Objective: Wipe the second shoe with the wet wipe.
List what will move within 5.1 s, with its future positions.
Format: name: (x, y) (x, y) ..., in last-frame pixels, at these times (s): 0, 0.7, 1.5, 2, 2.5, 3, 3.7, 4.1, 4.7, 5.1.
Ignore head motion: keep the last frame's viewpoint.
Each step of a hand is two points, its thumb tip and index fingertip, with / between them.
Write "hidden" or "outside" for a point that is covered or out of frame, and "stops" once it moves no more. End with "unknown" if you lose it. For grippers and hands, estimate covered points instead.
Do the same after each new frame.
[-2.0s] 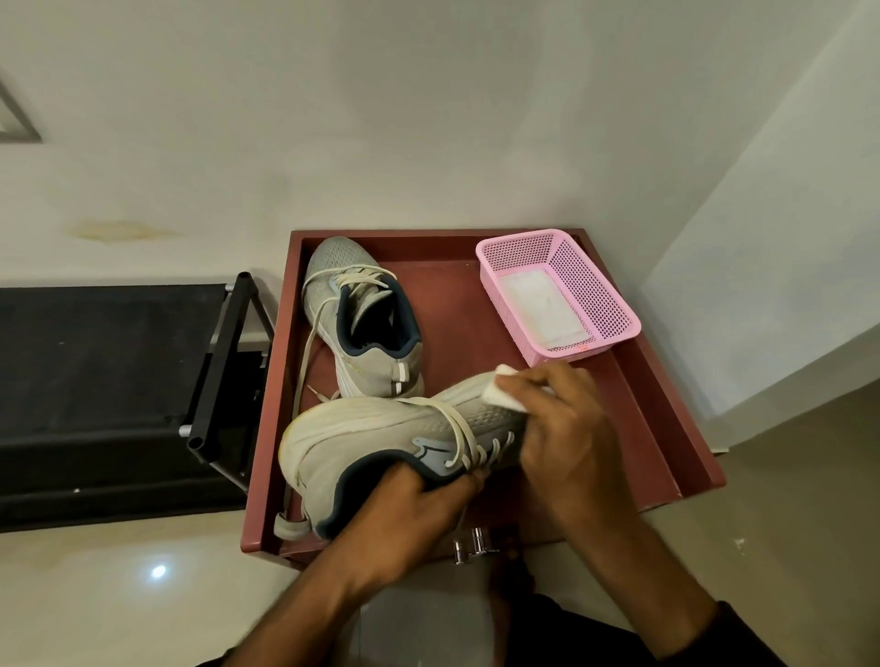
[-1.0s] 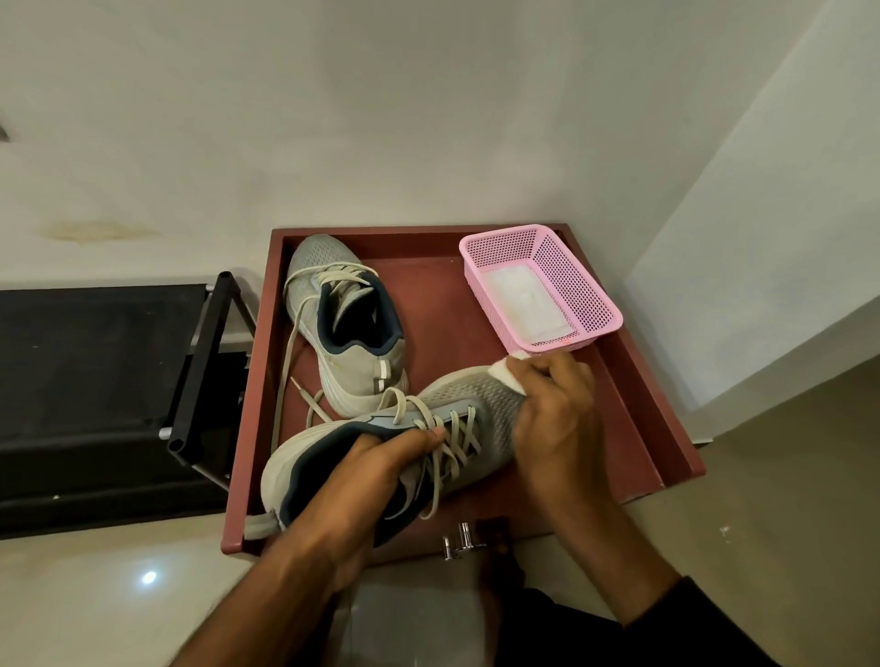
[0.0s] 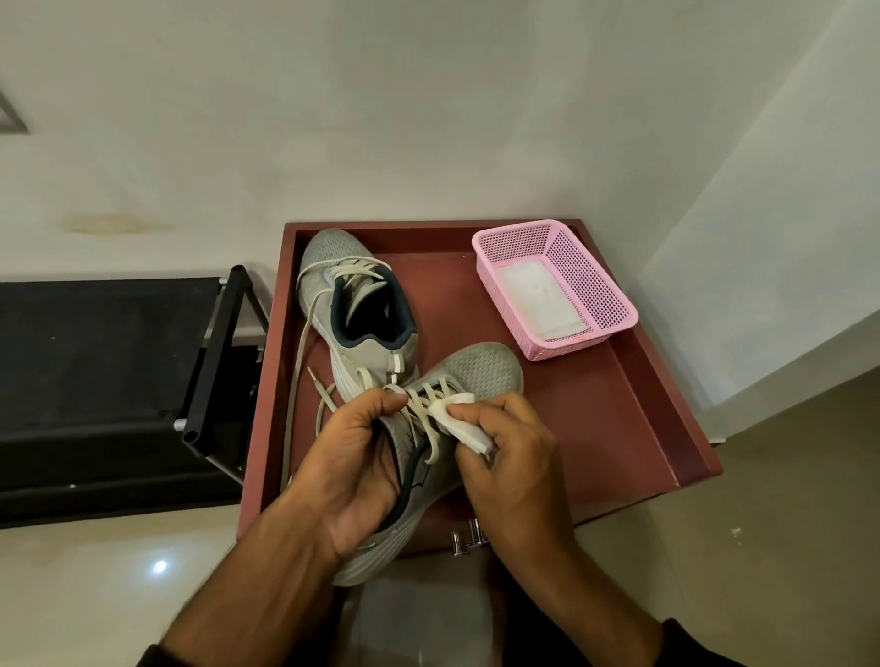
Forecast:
grey sneaker with navy lining: (419, 447) (420, 453) (419, 443) (418, 445) (431, 430) (446, 426) (455, 394) (457, 392) (463, 381) (466, 375)
white wet wipe: (461, 422) (461, 434) (475, 427) (470, 441) (493, 418) (490, 398) (451, 458) (429, 485) (438, 473) (452, 453)
left hand: (416, 405)/(469, 406) (415, 426)/(426, 416) (447, 466)/(428, 453) (443, 450)/(428, 455) (468, 507)/(454, 427) (441, 442)/(459, 416) (435, 396)/(434, 418) (437, 388)/(432, 415) (425, 409)/(449, 416) (419, 432)/(442, 378)
right hand: (461, 430)/(451, 405) (458, 448)/(456, 433) (467, 437)/(473, 431) (457, 446)/(463, 444) (486, 425)/(486, 416) (492, 411)/(483, 390) (466, 461)/(452, 446) (449, 476)/(434, 470) (442, 457)/(428, 466) (458, 441)/(444, 447)

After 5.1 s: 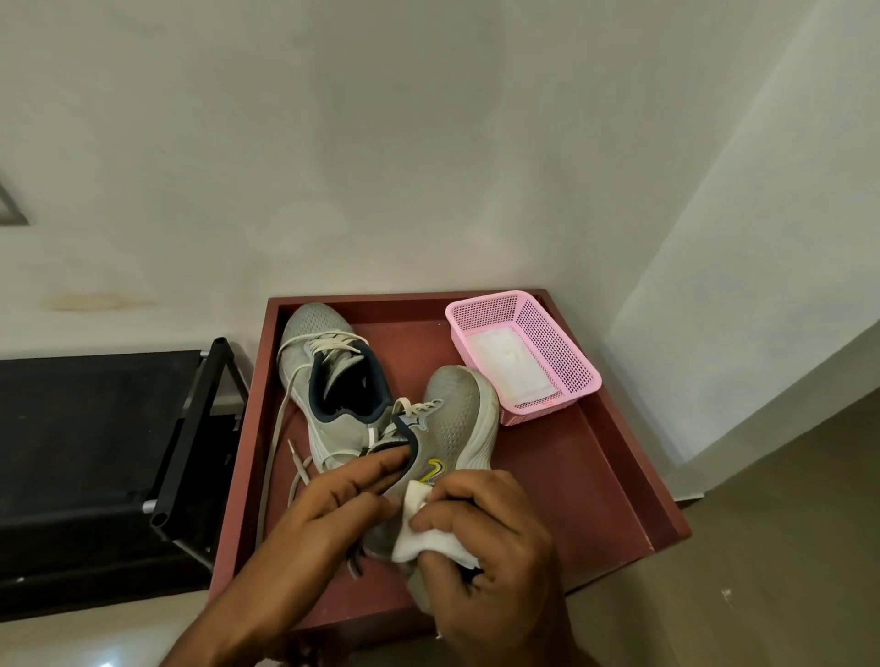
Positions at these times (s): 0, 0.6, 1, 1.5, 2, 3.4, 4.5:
grey sneaker with navy lining: (437, 450) (442, 450) (442, 460) (437, 475) (422, 502) (416, 527) (416, 527)
white wet wipe: (424, 531) (409, 543) (420, 558) (478, 502) (493, 479) (470, 438) (469, 411)
left hand: (392, 510)/(415, 453) (402, 481)/(424, 431) (403, 471)/(421, 420) (404, 478)/(424, 430) (396, 525)/(434, 477) (415, 467)/(418, 416) (409, 432)/(431, 410)
right hand: (430, 517)/(416, 525) (427, 529)/(411, 514) (431, 532)/(415, 539) (494, 501)/(462, 498) (497, 486)/(473, 475) (468, 438)/(452, 414) (476, 402)/(454, 392)

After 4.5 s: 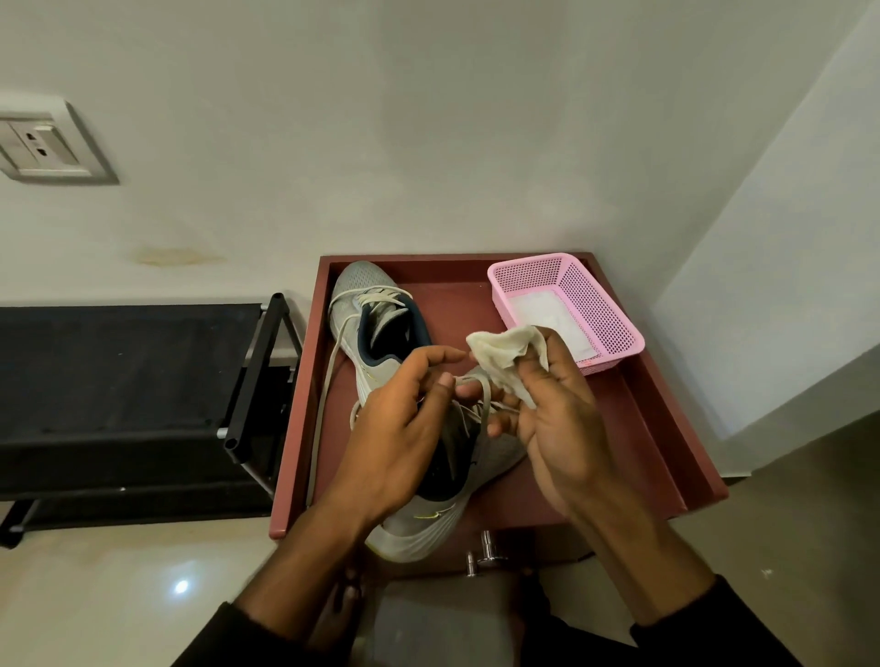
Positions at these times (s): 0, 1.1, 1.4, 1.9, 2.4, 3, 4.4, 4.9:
grey sneaker with navy lining: (457, 461) (457, 461) (457, 461) (470, 433) (470, 435) (425, 425) (411, 432) (407, 434)
white wet wipe: (506, 355) (514, 368) (552, 376) (566, 397) (568, 424) (542, 370) (495, 387) (433, 426)
left hand: (449, 372)/(470, 353) (561, 193)/(594, 156) (553, 246)/(590, 238) (437, 412)/(449, 414) (447, 387)/(473, 398) (474, 442)/(460, 476) (459, 459)/(480, 450) (471, 461)/(479, 438)
right hand: (514, 347)/(492, 337) (513, 361)/(494, 341) (551, 340)/(527, 325) (567, 396)/(546, 391) (582, 430)/(568, 425) (545, 385)/(544, 345) (526, 419)/(499, 372) (481, 447)/(439, 404)

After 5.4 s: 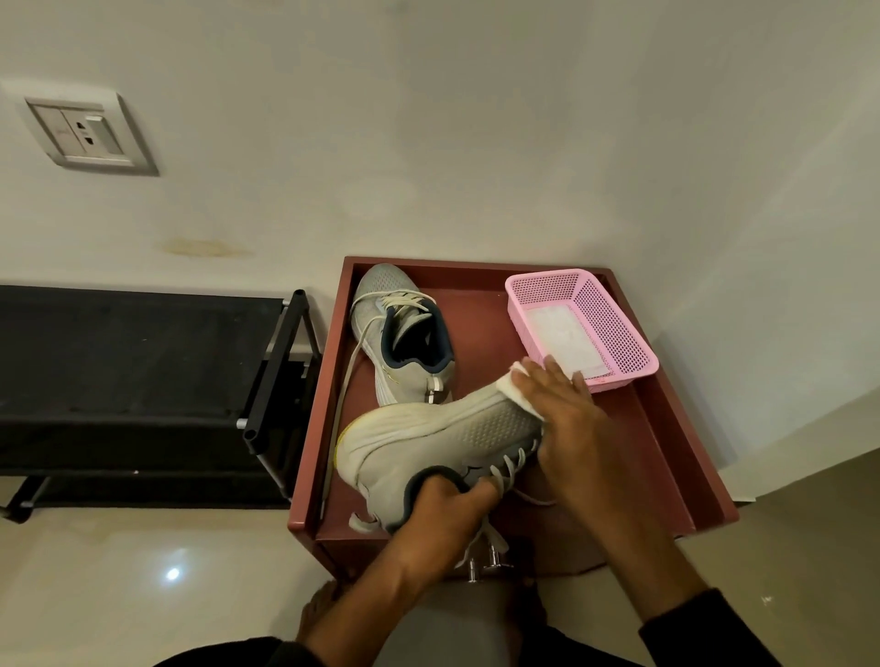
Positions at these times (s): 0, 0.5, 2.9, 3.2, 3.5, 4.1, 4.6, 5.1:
grey sneaker with navy lining: (437, 443) (444, 454) hidden (443, 457) (438, 462) (442, 449) (446, 443) (440, 440)
white wet wipe: (517, 389) (517, 402) (470, 419) (510, 407) (460, 430) (515, 405) (580, 397) (492, 413)
right hand: (553, 428)/(523, 366) (549, 433)/(519, 379) (487, 425)/(457, 406) (530, 412)/(506, 396) (476, 428)/(455, 412) (537, 416)/(512, 394) (580, 401)/(571, 376) (528, 414)/(502, 390)

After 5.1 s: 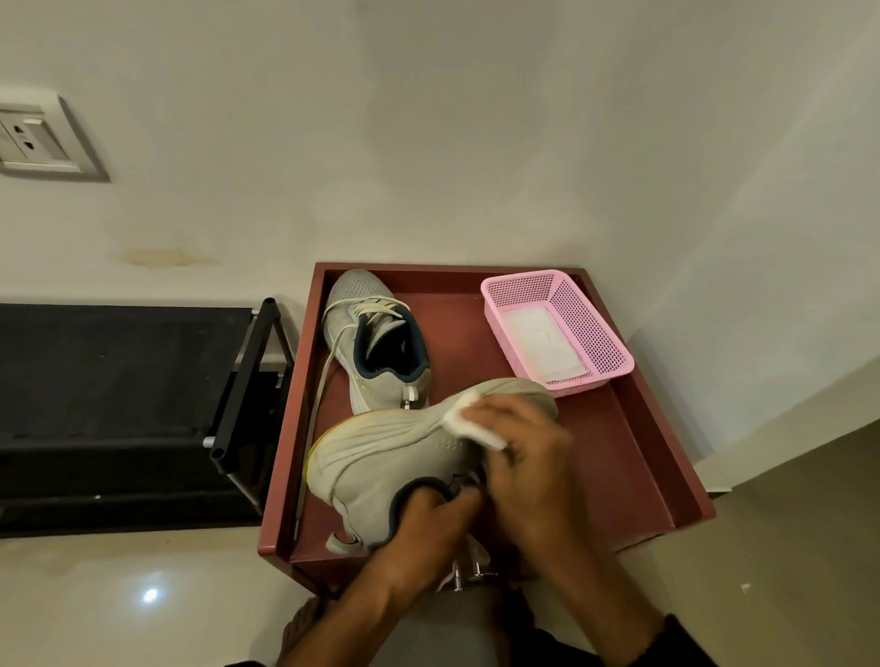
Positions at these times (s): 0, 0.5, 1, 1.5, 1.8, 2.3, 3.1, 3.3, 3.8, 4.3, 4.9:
grey sneaker with navy lining: (417, 451) (400, 449) (420, 438) (428, 435) (429, 433) (410, 436) (412, 413) (416, 395) (423, 399) (422, 379) (420, 351)
white wet wipe: (469, 422) (432, 457) (474, 435) (457, 440) (503, 416) (455, 434) (490, 423) (500, 424) (497, 421) (477, 387) (433, 414)
left hand: (479, 497)/(493, 487) (447, 489)/(463, 482) (494, 509)/(512, 486) (438, 425)/(487, 425) (446, 439)/(494, 431) (457, 433)/(489, 444) (492, 453)/(461, 481) (478, 423)/(457, 418) (412, 391)/(426, 380) (453, 411)/(478, 364) (453, 416)/(465, 400)
right hand: (505, 422)/(478, 398) (463, 463)/(428, 440) (503, 448)/(466, 420) (491, 442)/(462, 424) (529, 428)/(502, 402) (477, 442)/(449, 418) (504, 437)/(478, 411) (510, 438)/(482, 408) (505, 436)/(481, 404) (500, 405)/(463, 371) (477, 396)/(440, 382)

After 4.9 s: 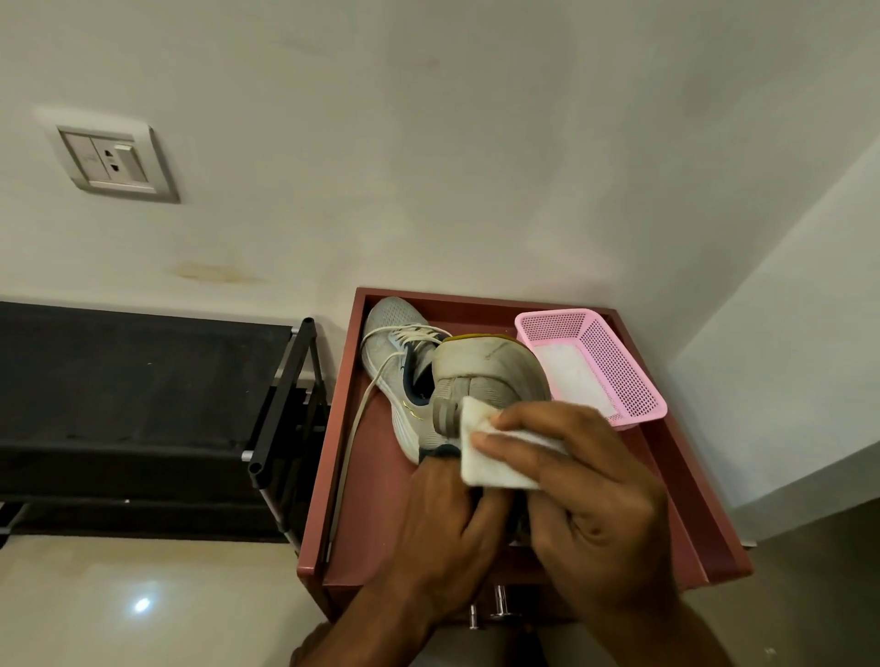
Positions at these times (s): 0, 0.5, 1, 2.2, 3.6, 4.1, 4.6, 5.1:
grey sneaker with navy lining: (478, 388) (476, 413) (482, 395) (457, 472) (440, 404) (456, 419) (457, 492) (461, 519)
white wet wipe: (492, 451) (551, 461) (485, 461) hidden (503, 445) (544, 455) (548, 452) (540, 449)
left hand: (510, 454)/(519, 439) (503, 453)/(520, 419) (512, 506)/(523, 491) (534, 507)/(508, 537) (460, 433)/(472, 413) (473, 445)/(469, 413) (429, 469)/(460, 453) (425, 493)/(449, 491)
right hand: (536, 437)/(500, 421) (542, 462)/(538, 430) (495, 463)/(478, 435) (472, 434)/(451, 430) (525, 474)/(513, 417) (563, 484)/(546, 432) (565, 474)/(550, 434) (534, 453)/(534, 430)

